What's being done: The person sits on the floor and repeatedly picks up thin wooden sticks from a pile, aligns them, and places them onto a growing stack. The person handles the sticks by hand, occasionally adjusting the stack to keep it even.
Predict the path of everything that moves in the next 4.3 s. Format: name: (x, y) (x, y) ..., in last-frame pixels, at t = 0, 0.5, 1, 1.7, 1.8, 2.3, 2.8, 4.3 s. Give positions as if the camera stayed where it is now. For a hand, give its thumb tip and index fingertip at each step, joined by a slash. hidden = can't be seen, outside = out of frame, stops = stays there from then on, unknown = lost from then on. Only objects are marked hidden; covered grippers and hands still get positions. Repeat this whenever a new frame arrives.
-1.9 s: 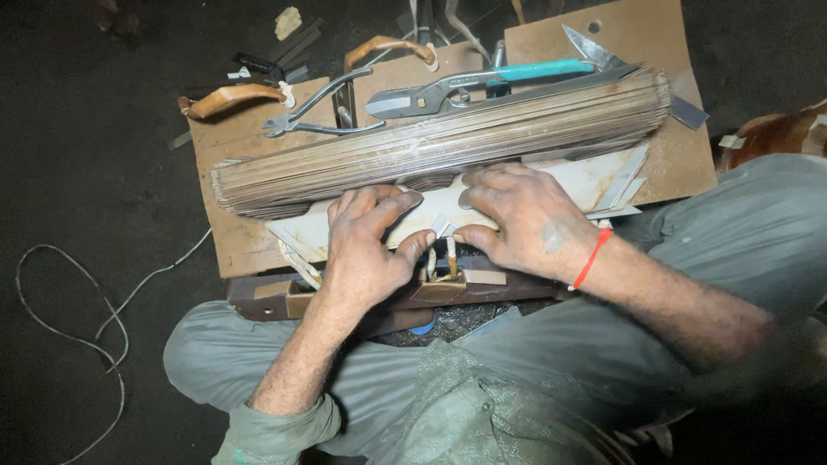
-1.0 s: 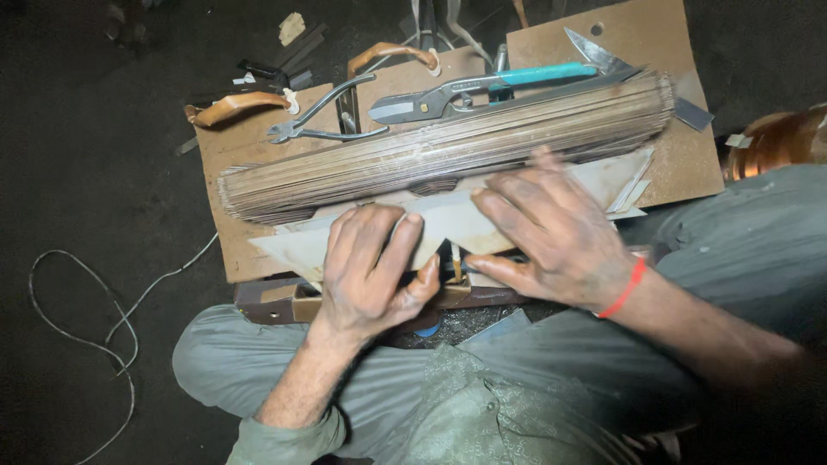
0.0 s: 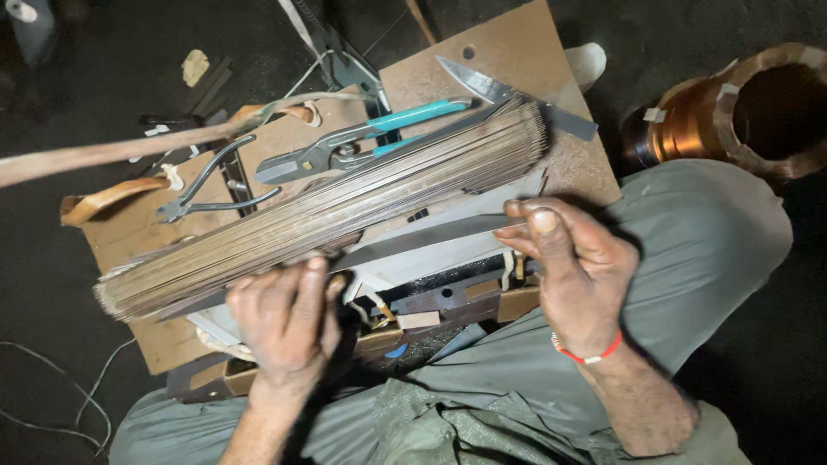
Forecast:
thin grey notched metal strip: (377, 249) (466, 203) (499, 198) (518, 197) (519, 198) (468, 210) (362, 248) (361, 255)
left hand: (338, 279)/(326, 253) (432, 240)/(450, 194) (475, 231)/(493, 182) (492, 226)/(512, 179) (494, 224)/(512, 179) (420, 244)/(430, 202) (298, 275)/(271, 273) (308, 284)/(278, 282)
right hand: (544, 219)/(524, 204) (542, 211)/(558, 176) (531, 209)/(549, 186) (539, 209)/(542, 187) (537, 212)/(540, 190) (556, 224)/(571, 198) (513, 211)/(512, 217) (513, 225)/(512, 228)

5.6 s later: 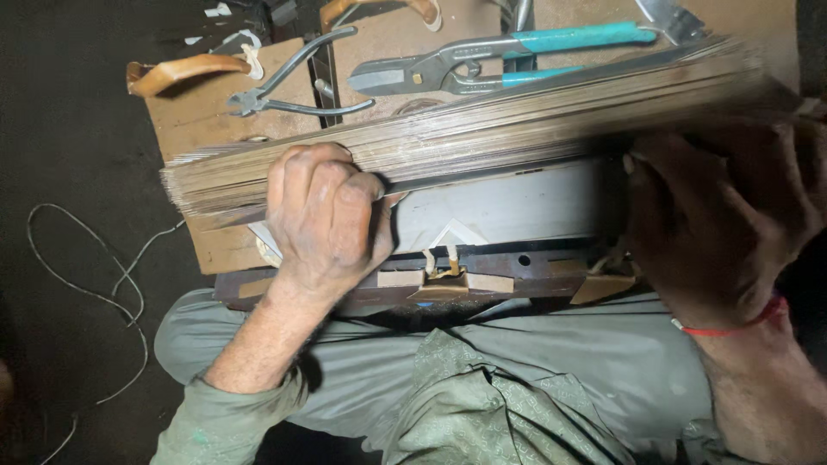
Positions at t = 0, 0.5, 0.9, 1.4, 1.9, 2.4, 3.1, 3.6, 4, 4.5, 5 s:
thin grey notched metal strip: (459, 178) (462, 179) (448, 183) (449, 178) (451, 181) (450, 181) (442, 169) (439, 165) (440, 162) (447, 165) (447, 169)
knife with dark flat handle: (700, 35) (700, 35) (700, 35) (700, 35) (700, 35) (700, 35) (700, 35) (656, 24) (603, 86) (521, 181) (523, 170)
left hand: (393, 189)/(373, 179) (390, 215)/(373, 193) (380, 214)/(375, 194) (370, 204)/(369, 178) (390, 208)/(381, 178) (378, 193)/(370, 185) (375, 180)/(366, 171) (391, 179)/(380, 161) (383, 181)/(383, 165) (387, 184)/(394, 164) (394, 187)/(399, 169)
right hand: (653, 172)/(649, 165) (648, 162)/(640, 158) (644, 177)/(637, 165) (641, 183)/(641, 164) (637, 176)/(649, 160) (637, 165)/(640, 160) (636, 159)/(636, 153) (712, 90)/(751, 49) (788, 108)/(794, 58) (640, 250)/(614, 207) (601, 244)/(552, 173)

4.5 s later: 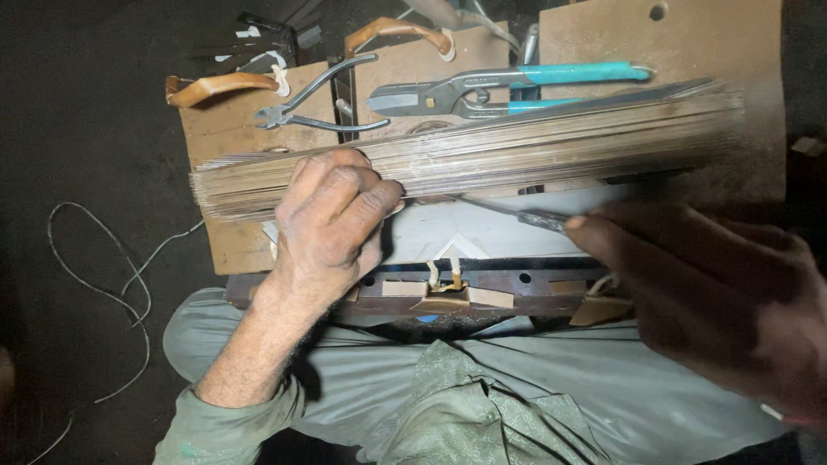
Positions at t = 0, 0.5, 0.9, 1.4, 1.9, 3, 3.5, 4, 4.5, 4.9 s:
thin grey notched metal strip: (446, 195) (446, 199) (448, 196) (444, 199) (438, 196) (459, 184) (445, 174) hidden hidden hidden
knife with dark flat handle: (517, 214) (519, 203) (509, 220) (509, 229) (507, 229) (639, 211) (607, 210) (598, 206) (548, 216) (545, 216)
left hand: (387, 210)/(394, 192) (394, 213)/(399, 197) (396, 214)/(399, 196) (393, 217)/(398, 197) (384, 217)/(397, 197) (366, 208)/(369, 196) (353, 208)/(361, 191) (351, 204)/(354, 187) (274, 231)/(266, 209) (276, 238)/(255, 218)
right hand: (631, 287)/(604, 245) (593, 279)/(546, 209) (578, 314)/(534, 249) (579, 332)/(535, 264) (574, 324)/(529, 263) (664, 172)/(665, 162) (633, 179)/(627, 163) (617, 177)/(614, 158) (577, 168)/(580, 116) (581, 177)/(575, 116)

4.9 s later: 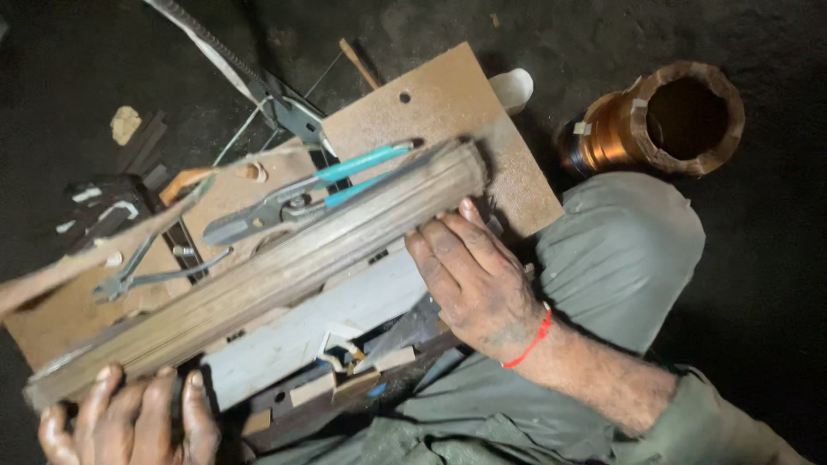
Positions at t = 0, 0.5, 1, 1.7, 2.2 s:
knife with dark flat handle: (420, 319) (429, 312) (514, 127) (472, 206) (472, 206)
thin grey notched metal strip: (323, 316) (323, 316) (323, 316) (343, 346) (349, 352)
left hand: (195, 389)/(169, 376) (198, 373)/(184, 368) (199, 365)/(196, 360) (325, 391)/(303, 336) (321, 393)/(309, 333)
right hand: (442, 276)/(417, 234) (447, 277)/(423, 246) (526, 161)/(515, 134) (398, 383)/(389, 334) (407, 362)/(379, 338)

